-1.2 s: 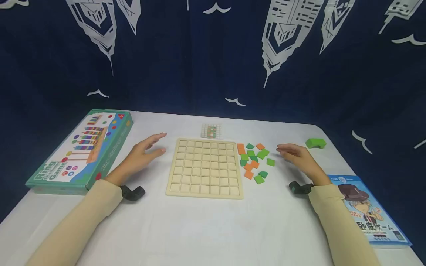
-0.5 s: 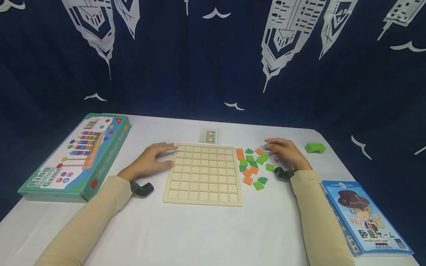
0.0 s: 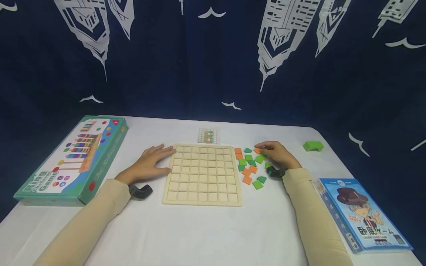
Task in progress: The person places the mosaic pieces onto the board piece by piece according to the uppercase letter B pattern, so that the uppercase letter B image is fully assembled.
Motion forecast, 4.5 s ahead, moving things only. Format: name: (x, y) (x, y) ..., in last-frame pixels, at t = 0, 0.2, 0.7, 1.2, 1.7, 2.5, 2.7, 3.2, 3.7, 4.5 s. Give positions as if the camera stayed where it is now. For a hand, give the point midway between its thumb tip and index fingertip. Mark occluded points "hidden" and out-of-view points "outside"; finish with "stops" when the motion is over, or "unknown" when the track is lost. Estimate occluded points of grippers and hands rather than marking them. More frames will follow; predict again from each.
orange square tile: (257, 151) (260, 149) (261, 148) (263, 147) (263, 144) (249, 141) (243, 143) (231, 146) (221, 149) (203, 151)
right hand: (262, 149) (265, 148) (268, 148) (270, 149) (270, 146) (255, 143) (250, 144) (238, 148) (228, 149) (209, 152)

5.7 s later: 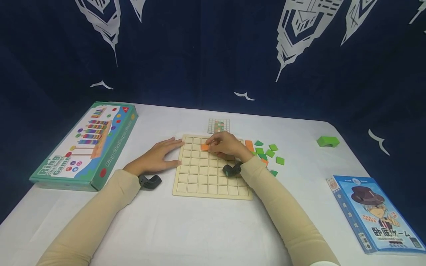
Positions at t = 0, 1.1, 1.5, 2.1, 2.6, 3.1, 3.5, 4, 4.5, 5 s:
light green square tile: hidden hidden (273, 147) (273, 147) (273, 147) (273, 147) (273, 147) (273, 143) (267, 139) (256, 138)
right hand: (212, 147) (250, 137) (265, 133) (285, 135) (286, 140) (281, 147) (281, 149) (281, 146) (275, 141) (263, 141)

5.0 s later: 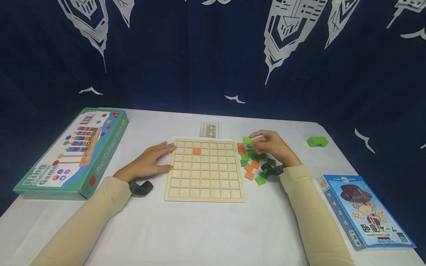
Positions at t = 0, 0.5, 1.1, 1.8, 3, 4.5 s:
light green square tile: (247, 140) (231, 141) (216, 144) (207, 147) (205, 151) (205, 151)
right hand: (255, 143) (239, 143) (224, 144) (214, 147) (214, 147) (260, 133)

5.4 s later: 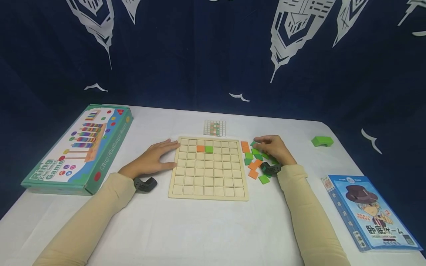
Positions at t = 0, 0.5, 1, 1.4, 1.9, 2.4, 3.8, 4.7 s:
dark green quarter-circle tile: (254, 144) (254, 144) (255, 142) (256, 138) (257, 134) (244, 136) (217, 148) (217, 150)
right hand: (259, 143) (259, 145) (260, 144) (260, 139) (259, 133) (250, 135) (223, 146) (222, 147)

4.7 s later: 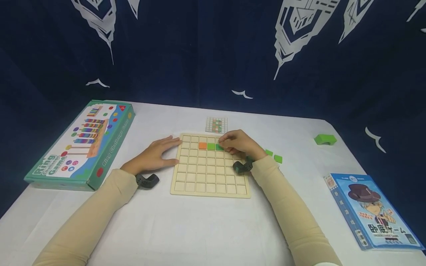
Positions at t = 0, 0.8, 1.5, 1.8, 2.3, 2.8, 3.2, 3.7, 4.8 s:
right hand: (224, 144) (255, 137) (270, 138) (276, 142) (276, 147) (273, 153) (274, 150) stops

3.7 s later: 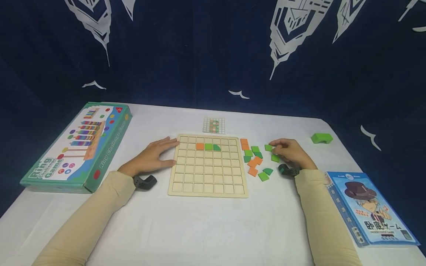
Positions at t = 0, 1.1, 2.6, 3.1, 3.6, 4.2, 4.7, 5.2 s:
light green square tile: (269, 148) (266, 146) (221, 145) (207, 150) (201, 153) stops
right hand: (276, 148) (274, 148) (228, 146) (214, 150) (208, 154) (208, 154) (207, 154) (209, 150)

